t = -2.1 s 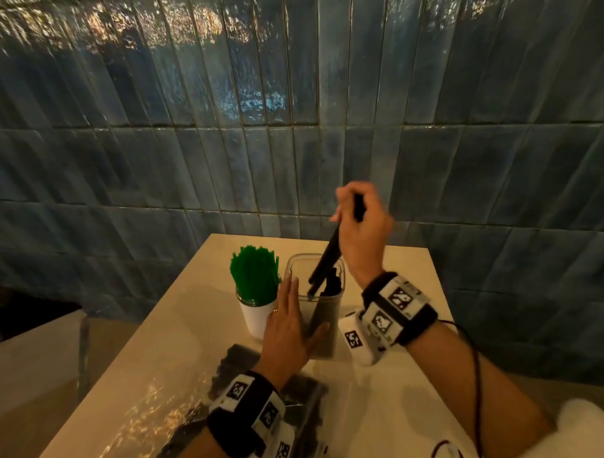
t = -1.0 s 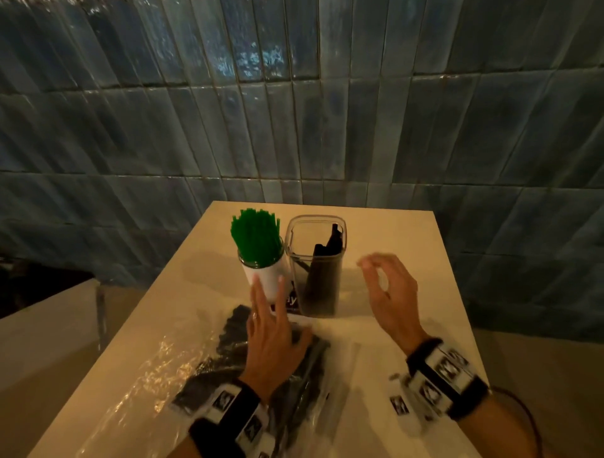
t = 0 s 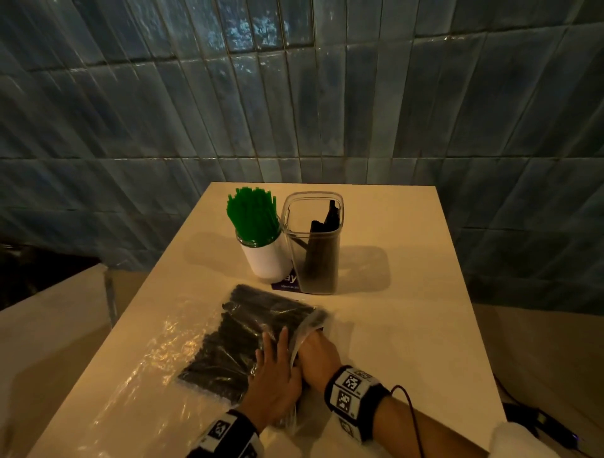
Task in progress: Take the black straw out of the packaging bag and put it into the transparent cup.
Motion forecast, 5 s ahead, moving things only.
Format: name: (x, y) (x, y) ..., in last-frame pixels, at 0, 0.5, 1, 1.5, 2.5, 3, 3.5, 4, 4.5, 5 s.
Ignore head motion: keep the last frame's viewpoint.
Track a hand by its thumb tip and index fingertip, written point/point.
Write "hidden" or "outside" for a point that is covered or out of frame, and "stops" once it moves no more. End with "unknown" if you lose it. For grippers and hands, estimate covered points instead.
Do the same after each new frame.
clear plastic bag of black straws: (236, 351) (232, 357) (230, 358) (233, 356) (228, 352) (223, 335) stops
bunch of black straws: hidden hidden (301, 352) (315, 353) (348, 337) (373, 312) (369, 277) (396, 134) (310, 222) (302, 234)
left hand: (299, 359)/(284, 327) (294, 359)/(271, 333) (291, 363)/(271, 338) (292, 360)/(271, 335) (332, 359)/(324, 319) (349, 316)/(342, 313) (351, 296)/(347, 281) (333, 253)/(293, 205) (337, 235)/(283, 200) (322, 239)/(272, 209)
right hand: (287, 343)/(288, 329) (299, 353)/(298, 340) (312, 361)/(311, 345) (332, 361)/(339, 350) (379, 335)/(371, 326) (402, 305)/(392, 295) (398, 213)/(391, 203) (473, 33)/(466, 39) (295, 200)/(294, 203) (294, 214)/(300, 222)

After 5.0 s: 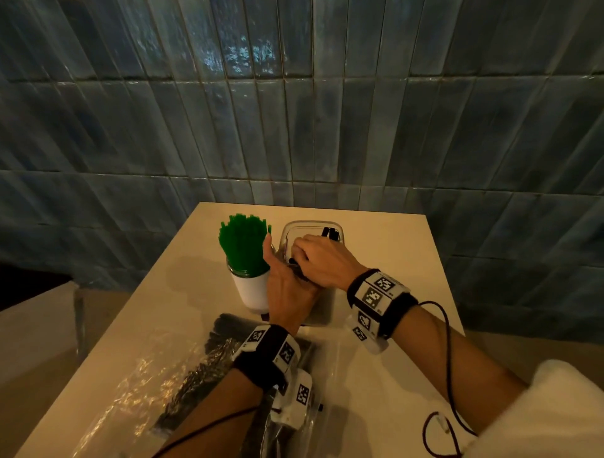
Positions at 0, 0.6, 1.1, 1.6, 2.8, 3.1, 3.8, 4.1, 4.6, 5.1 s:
clear plastic bag of black straws: (212, 376) (212, 376) (216, 402) (218, 403) (221, 402) (215, 389) stops
bunch of black straws: hidden hidden hidden hidden (404, 397) (351, 395) (327, 372) (343, 346) (364, 176) (311, 246)
left hand: (319, 272)/(267, 239) (333, 273)/(274, 239) (314, 375)/(278, 342) (283, 400)/(274, 368) (312, 408)/(277, 376) (331, 413)/(310, 329) (311, 373)/(309, 363) (347, 358)/(344, 359) (328, 267)/(285, 225) (342, 262)/(280, 214)
right hand: (291, 246)/(296, 253) (293, 240)/(317, 233) (350, 315)/(349, 319) (284, 400)/(279, 374) (449, 456)/(440, 430) (387, 436)/(380, 412) (333, 348)/(340, 339) (355, 299)/(356, 292) (406, 89)/(407, 97) (297, 218)/(299, 222)

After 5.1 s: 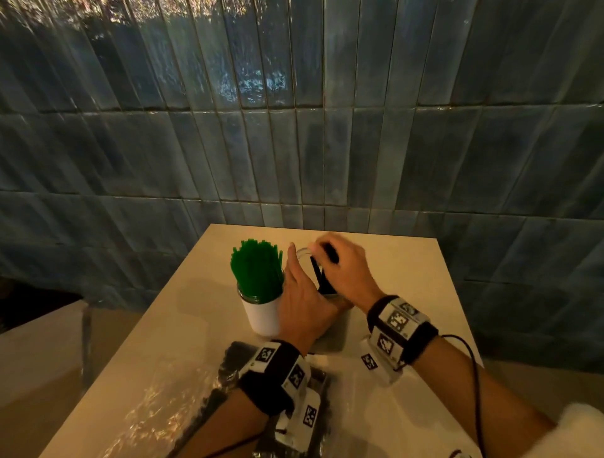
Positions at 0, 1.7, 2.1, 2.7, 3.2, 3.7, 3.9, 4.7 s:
transparent plastic cup: (323, 293) (349, 346) (338, 337) (326, 298) stops
clear plastic bag of black straws: (217, 397) (217, 397) (217, 397) (217, 397) (232, 419) (230, 434) (231, 439) (231, 449)
right hand: (309, 246)/(311, 249) (309, 390)/(305, 377) (308, 373)/(303, 352) (305, 296)/(307, 277) (306, 292)/(306, 266) (363, 374)/(361, 367) (337, 424)/(327, 421) (308, 436)/(308, 414)

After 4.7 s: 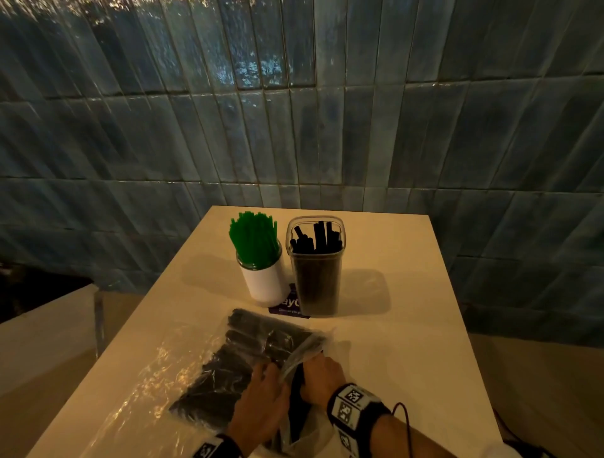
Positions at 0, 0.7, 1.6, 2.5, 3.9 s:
clear plastic bag of black straws: (230, 378) (230, 373) (226, 333) stops
bunch of black straws: hidden (391, 380) (337, 325) (420, 202) (332, 258)
left hand: (289, 367)/(289, 364) (308, 379)/(292, 353) (345, 338)/(351, 327) (342, 236)/(326, 213) (352, 280)/(330, 254)
right hand: (301, 383)/(302, 366) (441, 406)/(428, 404) (309, 308)/(317, 279) (494, 138)/(479, 147) (321, 223)/(319, 232)

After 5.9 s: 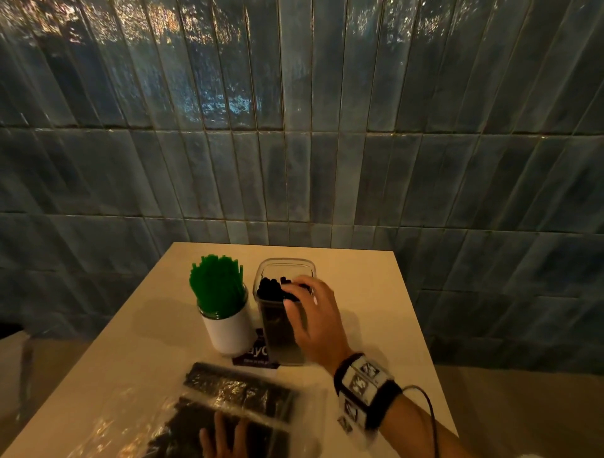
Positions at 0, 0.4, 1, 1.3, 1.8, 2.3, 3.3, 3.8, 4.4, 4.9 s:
clear plastic bag of black straws: hidden hidden (193, 443) (185, 456) (182, 455) (187, 449) (175, 446) stops
bunch of black straws: hidden hidden hidden hidden hidden (277, 430) (303, 388) (290, 408) (308, 361) (317, 243)

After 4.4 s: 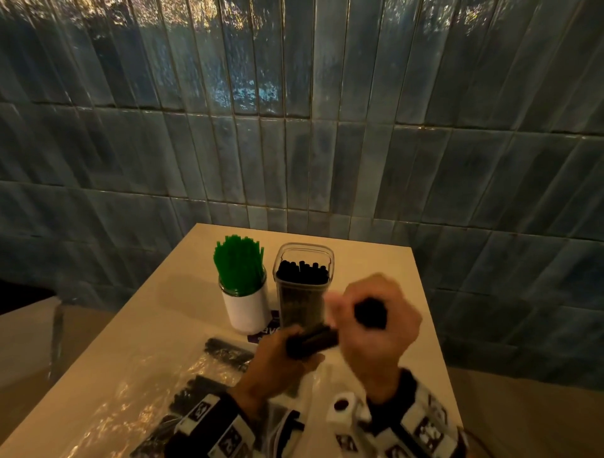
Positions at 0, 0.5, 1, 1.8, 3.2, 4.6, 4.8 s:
transparent plastic cup: (304, 291) (308, 291) (299, 296) (306, 306) (305, 295) stops
bunch of black straws: (326, 336) (341, 226) (301, 283) hidden hidden hidden hidden
bunch of black straws: hidden hidden hidden hidden hidden (294, 402) (329, 414)
left hand: (324, 356)/(320, 338) (333, 283)/(284, 245) (328, 309)/(270, 260) (332, 335)/(275, 277) (262, 398)/(259, 372) (270, 396)/(261, 373) (279, 402)/(265, 382)
right hand: (332, 289)/(339, 298) (353, 159)/(361, 175) (293, 268)/(295, 271) (282, 286)/(280, 282) (283, 419)/(274, 403) (320, 419)/(322, 414) (365, 431)/(363, 431)

